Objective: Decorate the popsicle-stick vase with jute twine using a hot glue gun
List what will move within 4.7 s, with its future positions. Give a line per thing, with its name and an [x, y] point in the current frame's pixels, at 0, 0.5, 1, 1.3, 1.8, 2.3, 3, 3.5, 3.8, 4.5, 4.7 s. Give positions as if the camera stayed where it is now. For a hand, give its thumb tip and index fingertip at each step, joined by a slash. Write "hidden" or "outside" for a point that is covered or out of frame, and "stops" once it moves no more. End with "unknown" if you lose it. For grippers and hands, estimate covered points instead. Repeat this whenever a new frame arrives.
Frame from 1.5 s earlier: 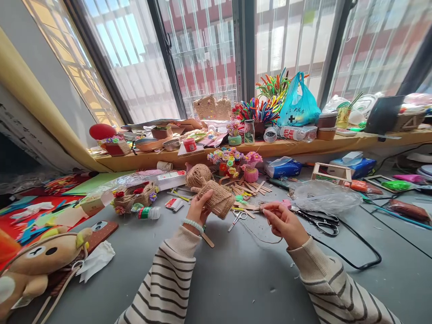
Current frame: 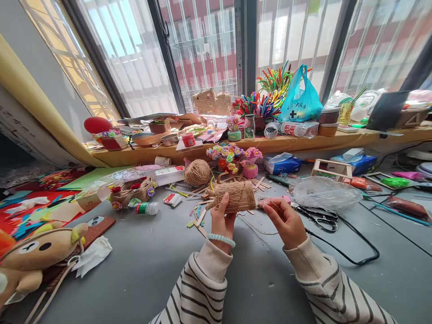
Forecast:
twine-wrapped popsicle-stick vase: [234, 197] [240, 201] [246, 210] [250, 216] [245, 227] [233, 193] [244, 202] [240, 205] [239, 207] [240, 215] [246, 220]
cut length of jute twine: [265, 233] [264, 237] [266, 236] [269, 231] [265, 228] [261, 223] [263, 221] [262, 214] [260, 214] [270, 221] [265, 220]
left hand: [227, 195]/[224, 191] [241, 208]/[215, 197] [232, 227]/[224, 210] [218, 209]/[235, 218] [243, 227]/[243, 220] [227, 194]/[237, 196] [245, 215]/[239, 193] [236, 207]/[238, 198] [235, 208]/[236, 198] [239, 207]/[238, 199] [247, 216]/[241, 204]
right hand: [265, 206]/[265, 206] [260, 210]/[261, 207] [269, 206]/[266, 204] [268, 206]/[266, 209] [263, 211]/[259, 208] [263, 211]/[265, 202] [259, 216]/[257, 213] [258, 218]/[256, 211] [258, 219]/[255, 211] [279, 204]/[271, 192] [270, 211]/[271, 210]

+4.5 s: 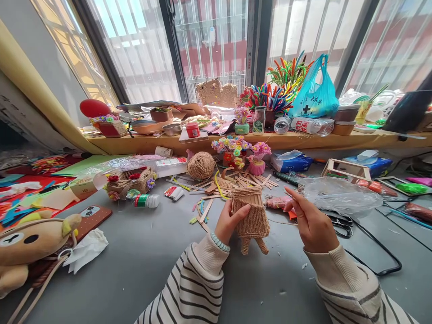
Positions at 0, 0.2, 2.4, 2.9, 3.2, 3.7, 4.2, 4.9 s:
twine-wrapped popsicle-stick vase: [250, 213] [256, 219] hidden [259, 228] [259, 229] [258, 227] [256, 227] [252, 223]
cut length of jute twine: [283, 222] [280, 221] [278, 226] [278, 226] [279, 226] [279, 226] [272, 217] [273, 211]
left hand: [250, 205]/[247, 196] [258, 215]/[250, 201] unknown
right hand: [294, 205]/[285, 190] [286, 212]/[286, 211] [265, 218]/[265, 217] [263, 217]/[267, 219] [263, 218]/[266, 220] [265, 216]/[265, 216] [266, 216]/[267, 212] [279, 213]/[281, 211]

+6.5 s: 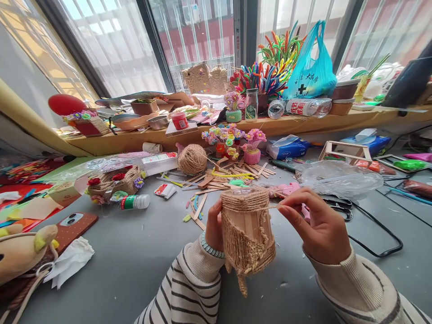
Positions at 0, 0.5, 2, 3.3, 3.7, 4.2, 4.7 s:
twine-wrapped popsicle-stick vase: [247, 230] [248, 231] [250, 230] [245, 215] [246, 215] [246, 215] [230, 200]
left hand: [224, 198]/[251, 189] [223, 200]/[253, 190] [228, 202]/[255, 197] [234, 192]/[248, 190] [238, 194]/[246, 192] [241, 194]/[248, 193] [211, 183]/[232, 182]
right hand: [279, 208]/[281, 210] [283, 208]/[285, 210] [279, 206]/[293, 212] [287, 194]/[290, 195] [272, 206]/[271, 204] [278, 200]/[277, 202] [285, 191]/[286, 196]

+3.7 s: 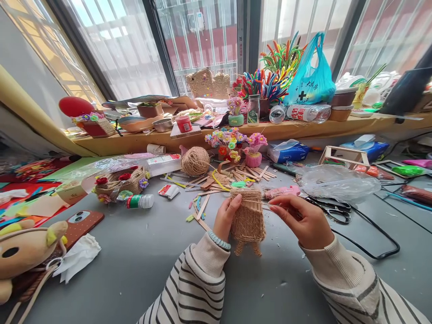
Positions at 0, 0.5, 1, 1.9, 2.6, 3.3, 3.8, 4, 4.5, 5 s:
twine-wrapped popsicle-stick vase: [247, 216] [248, 216] [232, 201] [223, 197] [227, 199] [195, 205] [197, 206] [199, 204] [224, 198] [237, 201]
cut length of jute twine: [267, 206] [272, 211] [276, 212] [285, 255] stops
pink hot glue gun: [287, 192] [287, 192] [287, 192] [289, 195] [287, 180] [285, 181] [284, 182] [284, 182] [288, 180] [295, 179]
left hand: [239, 195]/[248, 193] [242, 195]/[249, 195] [214, 184]/[234, 183] [205, 183]/[221, 179] [209, 184]/[233, 183] [190, 190]/[209, 184] [193, 191]/[213, 184] [195, 190]/[217, 180] [203, 185]/[230, 180] [239, 199]/[236, 188]
right hand: [273, 207]/[271, 206] [279, 201]/[277, 204] [285, 193]/[286, 198] [290, 198]/[297, 203] [294, 190]/[297, 185] [292, 190]/[294, 186] [291, 191]/[293, 186] [292, 191]/[293, 187] [295, 189]/[297, 186] [286, 191]/[302, 185]

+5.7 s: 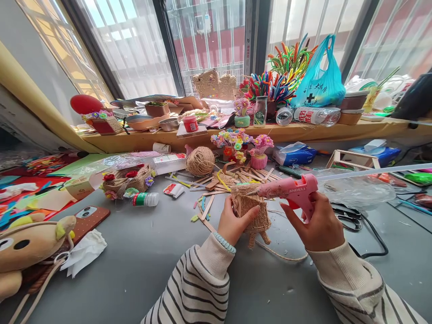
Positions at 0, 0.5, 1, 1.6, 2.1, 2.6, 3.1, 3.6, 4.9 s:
left hand: [258, 207]/[243, 195] [257, 208]/[244, 195] [256, 206]/[243, 198] [255, 204]/[242, 198] [255, 204]/[242, 198] [254, 203]/[241, 198] [253, 204]/[242, 198] [253, 203]/[241, 197] [250, 201]/[240, 199]
right hand: [284, 205]/[303, 192] [284, 205]/[302, 192] [286, 202]/[301, 194] [288, 204]/[302, 193] [290, 204]/[303, 191] [292, 203]/[306, 191] stops

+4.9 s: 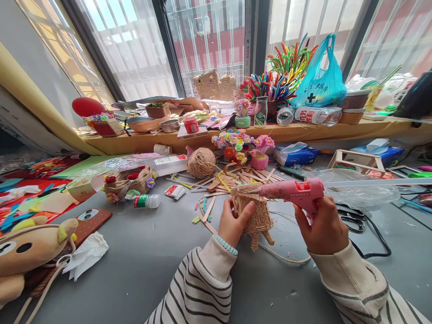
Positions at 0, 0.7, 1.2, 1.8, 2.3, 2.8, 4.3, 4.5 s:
pink hot glue gun: [302, 193] [304, 193] [305, 193] [304, 192] [306, 191] [308, 190] [312, 187] [312, 187]
right hand: [297, 204]/[309, 192] [299, 204]/[310, 192] [300, 204]/[311, 192] [303, 203]/[311, 191] [303, 202]/[313, 190] [305, 202]/[315, 190] [309, 200]/[317, 189] [310, 200]/[318, 190]

